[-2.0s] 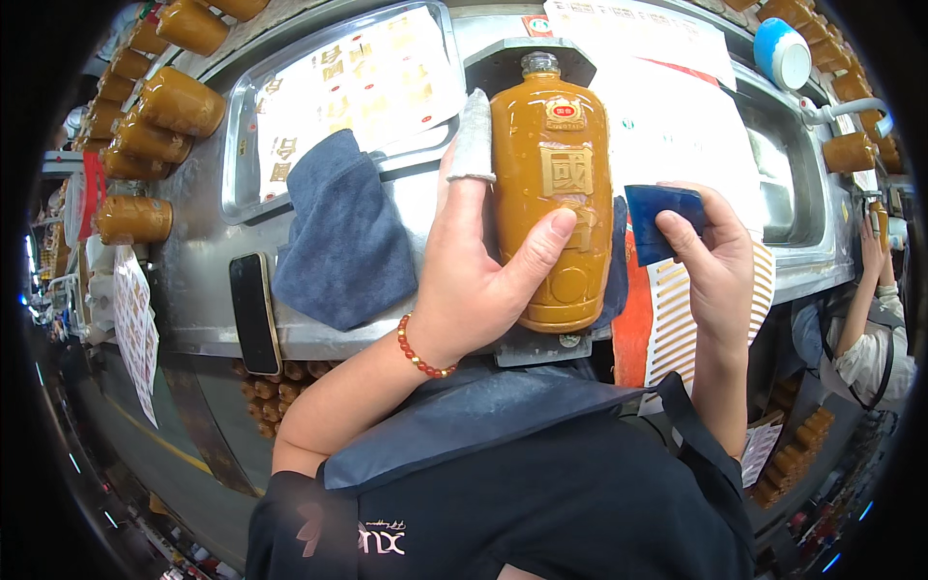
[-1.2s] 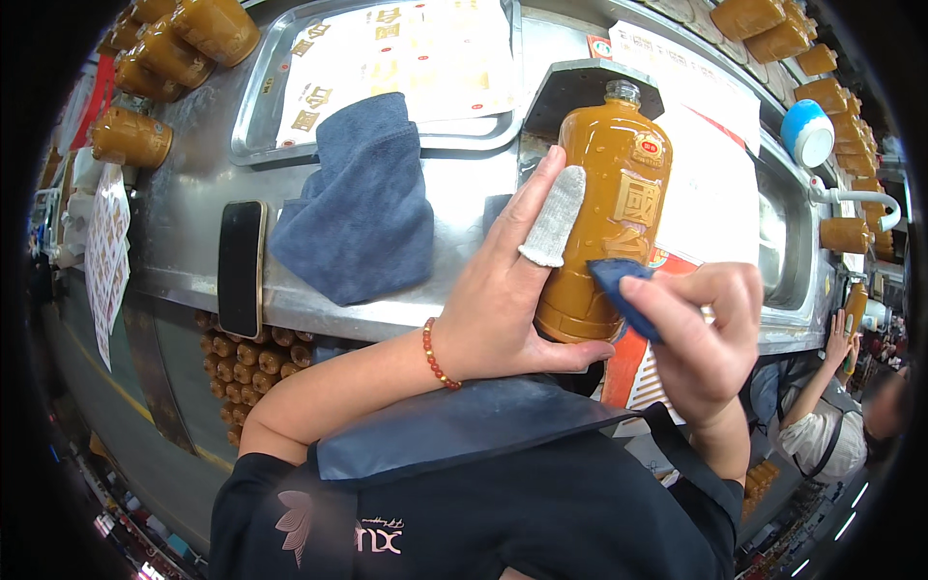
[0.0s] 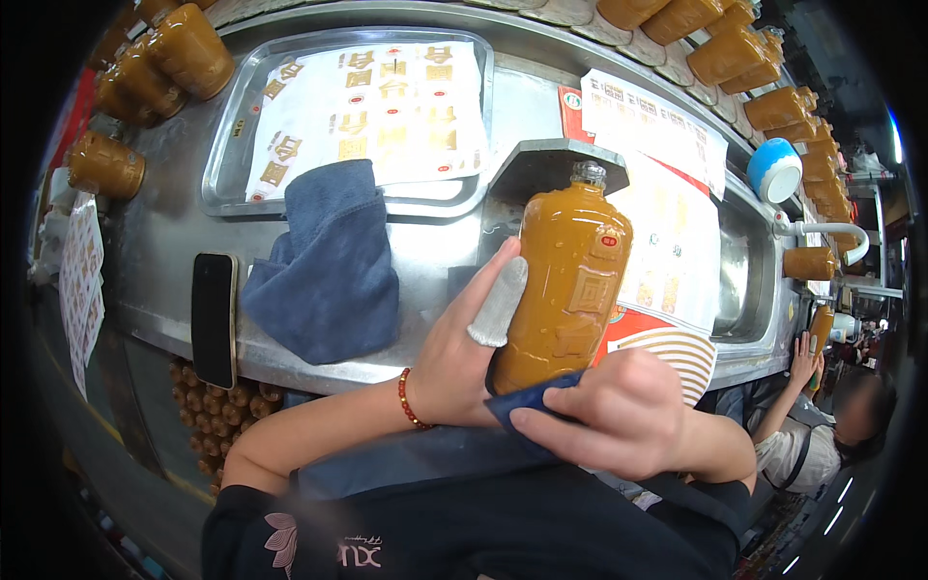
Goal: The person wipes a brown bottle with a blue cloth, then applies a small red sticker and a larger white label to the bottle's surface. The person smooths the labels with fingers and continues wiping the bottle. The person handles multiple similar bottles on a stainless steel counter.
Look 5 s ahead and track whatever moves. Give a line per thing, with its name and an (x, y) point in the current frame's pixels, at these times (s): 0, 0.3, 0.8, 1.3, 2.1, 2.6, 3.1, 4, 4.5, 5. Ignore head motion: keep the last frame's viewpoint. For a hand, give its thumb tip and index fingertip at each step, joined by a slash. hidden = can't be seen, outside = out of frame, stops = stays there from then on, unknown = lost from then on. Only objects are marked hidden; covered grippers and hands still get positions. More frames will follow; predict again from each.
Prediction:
blue plastic scraper card: (531, 403) (538, 407) (604, 333) (601, 399) (693, 243) (725, 252) (726, 370) (613, 431) (610, 423) (606, 418)
blue wiping cloth: (328, 271) (328, 271) (328, 271) (339, 262) (483, 340) (309, 315) stops
gold label strip with green emblem: (676, 249) (676, 249) (676, 249) (676, 249) (676, 249) (687, 248) (695, 355) (567, 386) (562, 376) (561, 374)
left hand: (546, 413)/(526, 254) (542, 412)/(526, 260) (544, 421)/(514, 257) (346, 308)/(341, 261) (510, 445)/(510, 410) (394, 374)/(382, 324) (586, 481)/(625, 400) (494, 366)/(502, 300) (493, 356)/(486, 310) (494, 355)/(492, 307)
right hand: (572, 390)/(543, 380) (583, 384)/(547, 383) (611, 326)/(598, 302) (611, 406)/(620, 360) (669, 211)/(694, 192) (709, 224)/(707, 228) (743, 322)/(747, 312) (615, 374)/(628, 372) (607, 368)/(621, 364) (604, 362)/(614, 359)

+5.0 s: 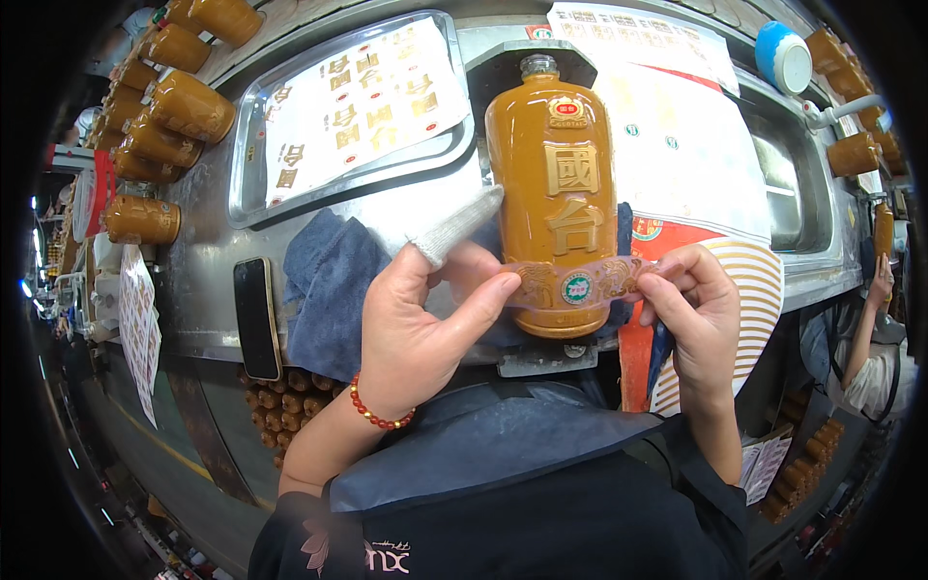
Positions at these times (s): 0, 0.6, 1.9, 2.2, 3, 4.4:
blue plastic scraper card: (660, 349) (648, 336) (633, 343) (632, 344) (663, 258) (678, 246)
gold label strip with green emblem: (576, 287) (576, 287) (545, 285) (542, 286) (541, 292) (545, 284)
left hand: (505, 285)/(491, 234) (505, 283)/(485, 236) (571, 283)/(508, 236) (568, 278)/(507, 237) (556, 338)/(499, 181) (555, 373)/(494, 184)
right hand: (644, 281)/(654, 276) (628, 266)/(632, 260) (600, 271)/(603, 205) (600, 269)/(602, 205) (697, 218)/(662, 198) (648, 248)/(648, 224)

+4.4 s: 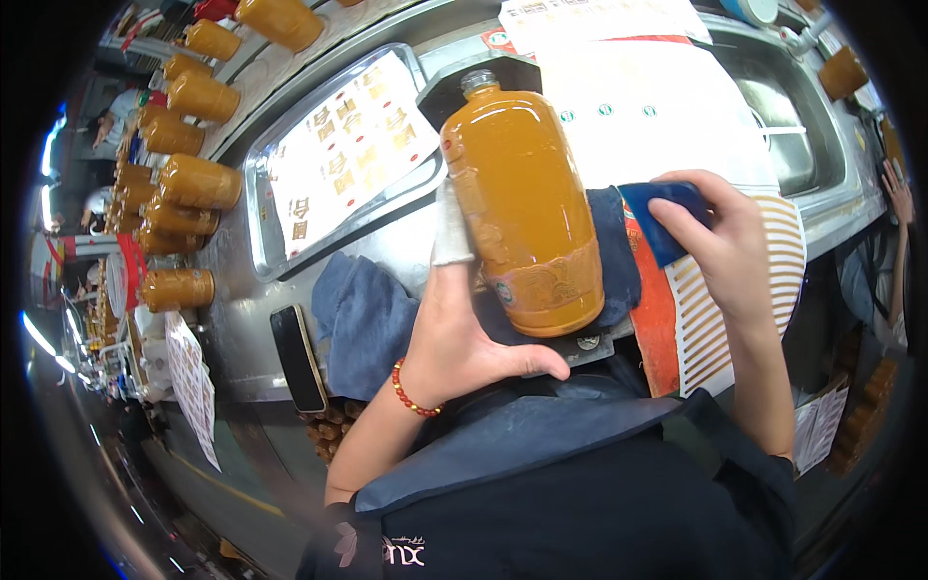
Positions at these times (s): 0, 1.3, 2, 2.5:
blue plastic scraper card: (667, 219) (698, 285) (683, 292) (577, 351)
gold label strip with green emblem: (536, 286) (557, 282) (566, 277) (571, 278)
left hand: (564, 369)/(472, 201) (536, 288)/(481, 202) (541, 290)/(500, 206) (587, 324)/(505, 220)
right hand: (635, 229)/(632, 204) (694, 294)/(698, 256) (686, 281)/(683, 247) (617, 368)/(566, 332)

